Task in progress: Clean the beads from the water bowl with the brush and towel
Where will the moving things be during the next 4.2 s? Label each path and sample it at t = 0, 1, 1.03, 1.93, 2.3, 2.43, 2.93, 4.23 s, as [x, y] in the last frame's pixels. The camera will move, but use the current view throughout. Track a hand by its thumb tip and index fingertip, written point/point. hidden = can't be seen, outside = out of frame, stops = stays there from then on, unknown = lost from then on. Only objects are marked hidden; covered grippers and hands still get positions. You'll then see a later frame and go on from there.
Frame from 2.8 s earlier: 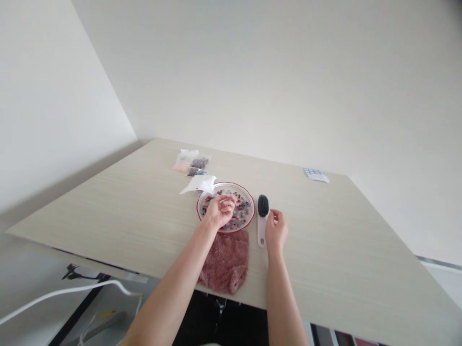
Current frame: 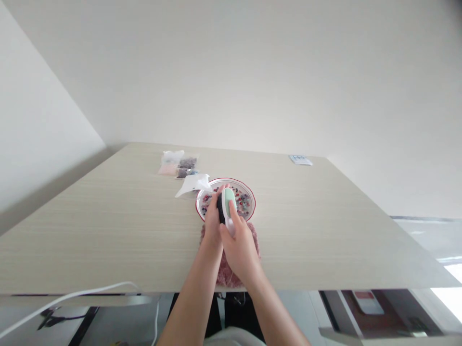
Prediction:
left hand: [219, 191]/[225, 186] [223, 194]/[229, 192] [223, 194]/[229, 192] [222, 203]/[221, 189] [222, 196]/[225, 192] stops
right hand: [224, 231]/[231, 203] [231, 225]/[232, 199] [231, 225]/[231, 199] [239, 220]/[245, 197] [232, 226]/[235, 201] [230, 227]/[233, 201] [232, 227]/[234, 201] [235, 223]/[239, 196]

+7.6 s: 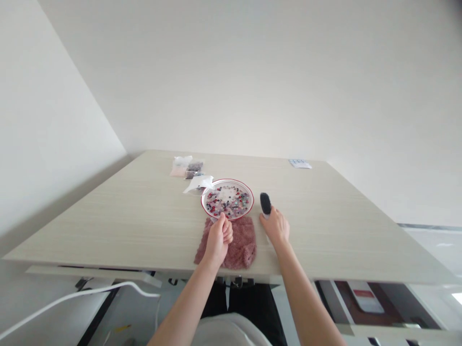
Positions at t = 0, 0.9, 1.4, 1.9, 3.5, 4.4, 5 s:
pink towel: [233, 243] [231, 244] [226, 238] [217, 238] [233, 211] [229, 212] [219, 219]
left hand: [227, 213]/[224, 231] [222, 216]/[226, 233] [219, 213]/[225, 220] [222, 204]/[229, 222] [204, 223]/[223, 210] [229, 216]/[230, 209] [225, 211]/[229, 206]
right hand: [263, 214]/[267, 211] [244, 233]/[241, 233] [237, 227]/[230, 216] [236, 224]/[230, 210] [264, 201]/[245, 191] [237, 206]/[238, 205] [226, 201]/[222, 205]

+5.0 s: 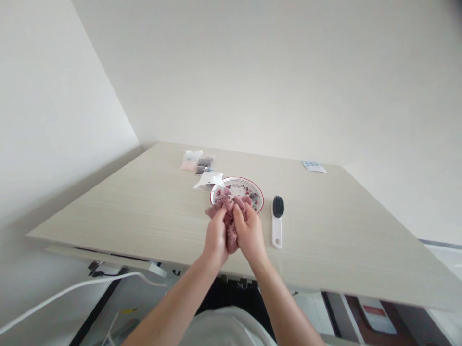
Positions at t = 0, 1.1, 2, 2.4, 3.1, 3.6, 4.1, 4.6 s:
pink towel: [231, 219] [243, 219] [238, 214] [237, 213] [239, 211] [243, 212] [248, 210] [252, 208]
handful of small beads: hidden [239, 219] hidden hidden hidden [242, 218] [246, 214] [253, 210]
left hand: [236, 210]/[240, 206] [233, 201]/[242, 198] [240, 213]/[240, 208] [236, 209]/[239, 203] [239, 211]/[240, 204] [227, 202]/[230, 196] [236, 197]/[229, 186] [230, 207]/[229, 191]
right hand: [238, 200]/[233, 204] [258, 208]/[251, 202] [250, 203]/[244, 209] [247, 203]/[241, 207] [253, 196]/[249, 200] [259, 208]/[253, 198] [263, 212]/[255, 200] [271, 209]/[263, 199]

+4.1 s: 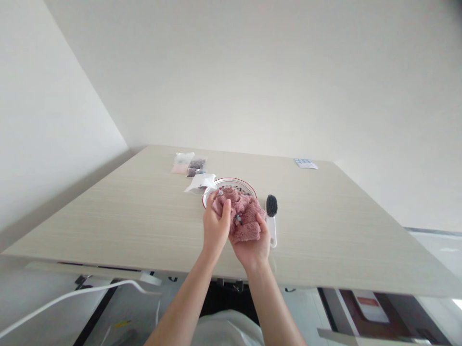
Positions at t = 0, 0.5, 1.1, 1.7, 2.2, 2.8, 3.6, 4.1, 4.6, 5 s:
pink towel: [240, 213] [244, 210] [242, 212] [241, 218] [225, 259] [222, 245] [230, 240] stops
handful of small beads: [238, 217] [244, 214] hidden hidden hidden hidden [196, 195] [200, 191] hidden hidden
left hand: [227, 201]/[220, 189] [220, 213]/[218, 196] [224, 210]/[229, 206] [223, 216]/[222, 216] [207, 235]/[206, 235] [188, 225]/[179, 240] [187, 192]/[198, 186] [187, 186]/[198, 178] [189, 185]/[201, 180] [227, 202]/[232, 206]
right hand: [255, 214]/[247, 203] [263, 211]/[254, 202] [248, 222]/[242, 210] [262, 215]/[253, 204] [242, 240]/[239, 238] [222, 258]/[221, 235] [223, 254]/[223, 234] [223, 254]/[224, 234] [223, 253]/[224, 235] [245, 235]/[240, 228]

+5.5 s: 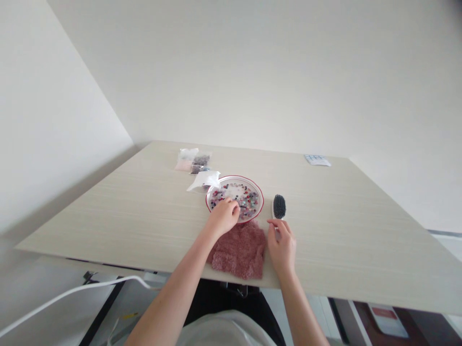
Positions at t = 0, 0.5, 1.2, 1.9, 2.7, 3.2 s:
left hand: [239, 208]/[239, 213] [236, 201]/[229, 194] [234, 203]/[237, 202] [235, 192]/[234, 192] [235, 192]/[233, 189] [238, 192]/[237, 189]
right hand: [272, 227]/[267, 224] [273, 227]/[267, 225] [273, 226]/[267, 225] [272, 226]/[267, 226] [272, 226]/[266, 226] [247, 209]/[241, 203]

